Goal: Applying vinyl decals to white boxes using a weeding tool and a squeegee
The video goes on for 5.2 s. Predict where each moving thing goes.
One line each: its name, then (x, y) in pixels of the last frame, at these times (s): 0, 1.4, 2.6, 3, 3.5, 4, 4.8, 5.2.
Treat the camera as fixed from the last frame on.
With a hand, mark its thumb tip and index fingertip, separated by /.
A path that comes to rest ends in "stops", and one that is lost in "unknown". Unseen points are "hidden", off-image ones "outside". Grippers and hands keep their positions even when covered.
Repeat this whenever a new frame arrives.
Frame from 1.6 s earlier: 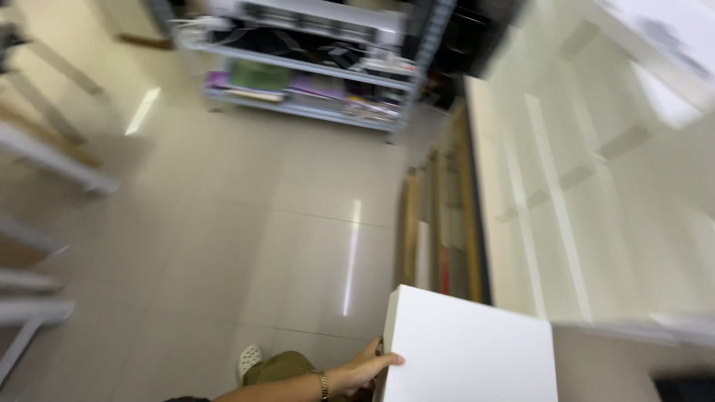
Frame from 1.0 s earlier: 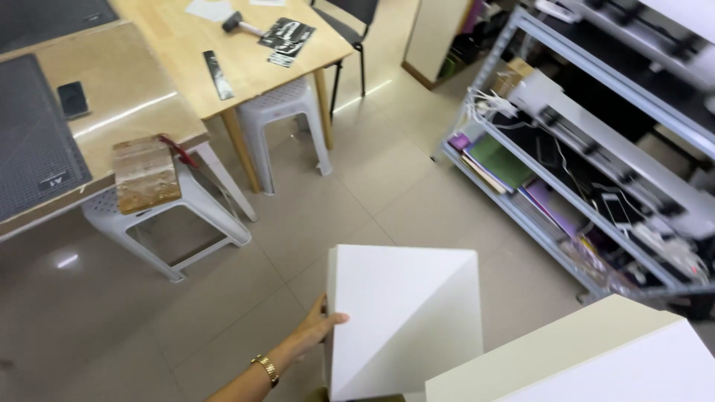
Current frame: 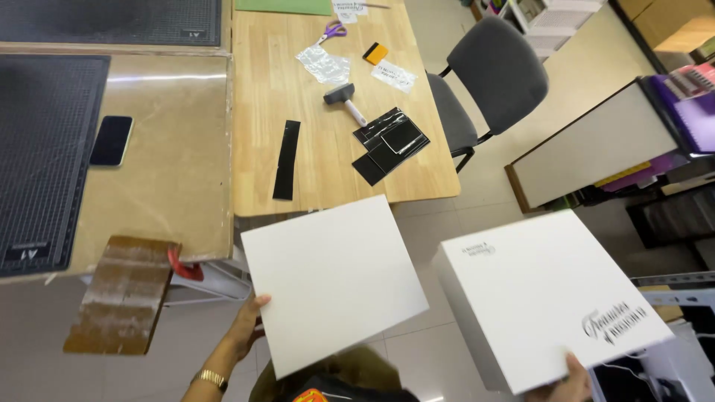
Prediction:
plain white box: (333, 284) (306, 145) (307, 125) stops
white box with two logos: (547, 296) (418, 129) (417, 124) stops
lettered decal on clear transfer film: (393, 76) (393, 76) (402, 69) (451, 45) (390, 118) (364, 140) (361, 136) (362, 133)
left hand: (269, 296)/(273, 284) (264, 126)/(261, 133) (315, 211)/(287, 199) (319, 197)/(299, 175) (381, 106)/(378, 98) (355, 118)/(361, 112) (374, 105)/(373, 110) (361, 100)/(361, 112)
right hand: (571, 356)/(580, 362) (413, 147)/(420, 160) (416, 63)/(430, 74) (458, 56)/(463, 51) (430, 103)/(423, 103) (387, 114)/(392, 111) (372, 92)/(371, 89) (369, 93)/(368, 93)

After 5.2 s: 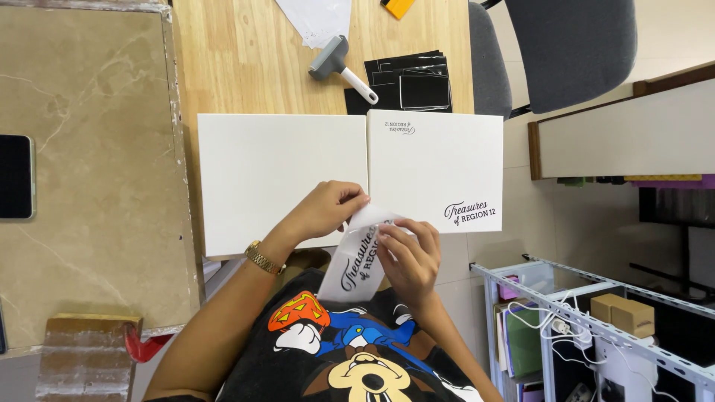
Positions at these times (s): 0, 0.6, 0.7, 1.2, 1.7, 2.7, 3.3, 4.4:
lettered decal on clear transfer film: (363, 257) (345, 248) (340, 248) (378, 272) (415, 239) (378, 240) (361, 224) (334, 229)
white backing paper: (374, 214) (329, 198) (316, 192) (237, 114) (285, 80) stops
left hand: (365, 200)/(364, 214) (302, 161)/(296, 178) (281, 154)/(278, 172) (192, 94)/(197, 100) (235, 83)/(245, 81) (345, 229)/(357, 224) (319, 230)/(318, 224) (299, 237)/(296, 235)
right hand: (379, 231)/(377, 239) (373, 283)/(373, 288) (371, 288)/(371, 293) (418, 298)/(419, 312) (446, 278)/(449, 287) (421, 246)/(431, 235) (394, 231)/(414, 206) (365, 222)/(374, 207)

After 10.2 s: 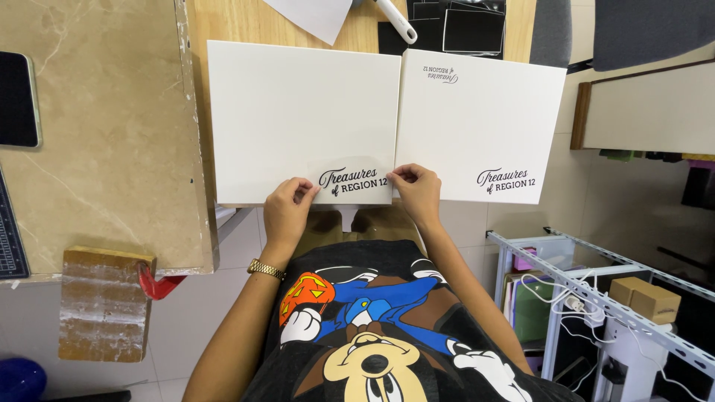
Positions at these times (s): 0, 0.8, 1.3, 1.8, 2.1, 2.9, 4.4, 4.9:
plain white box: (304, 124) (304, 124) (304, 124) (304, 124) (304, 124) (304, 124) (304, 124) (300, 138)
orange and black squeegee: hidden hidden hidden hidden hidden hidden outside (489, 56)
right hand: (389, 177)/(392, 175) (388, 179)/(392, 177) (387, 178)/(392, 176) (388, 179)/(392, 176) (388, 180)/(391, 177) (388, 178)/(395, 173) outside (493, 49)/(496, 38)

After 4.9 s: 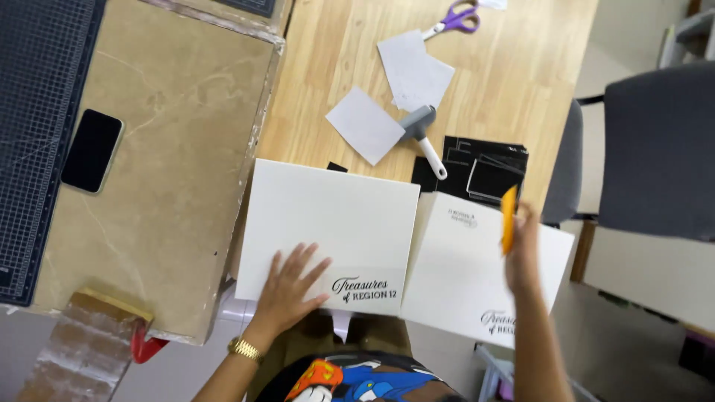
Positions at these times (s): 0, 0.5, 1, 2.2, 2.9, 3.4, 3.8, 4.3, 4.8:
orange and black squeegee: (508, 219) (374, 314) (358, 294) (338, 296) (360, 291) (340, 299) (355, 295) stops
left hand: (327, 295)/(328, 258) (333, 315)/(337, 270) (321, 303)/(329, 297) (316, 299)/(320, 297) stops
right hand: (512, 216)/(517, 205) (366, 315)/(383, 313) (350, 294)/(369, 280) (337, 300)/(346, 282) (355, 294)/(369, 278) (336, 305)/(346, 287) (348, 299)/(360, 282) stops

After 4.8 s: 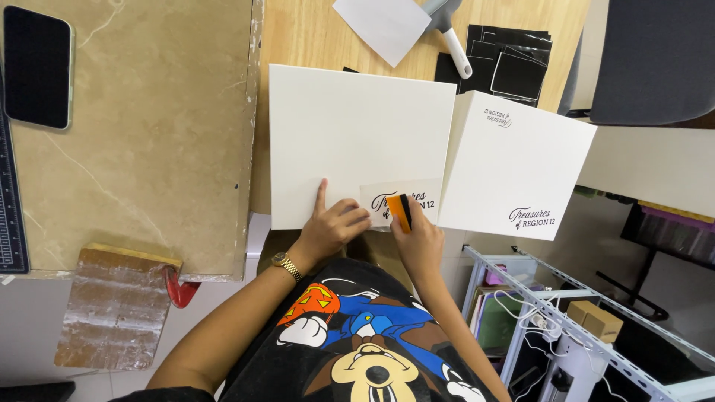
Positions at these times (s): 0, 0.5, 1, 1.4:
orange and black squeegee: (400, 212) (403, 216) (407, 219) (416, 218)
right hand: (396, 218)/(406, 201) (398, 222)/(409, 205) (402, 222)/(414, 206) (410, 222)/(422, 206)

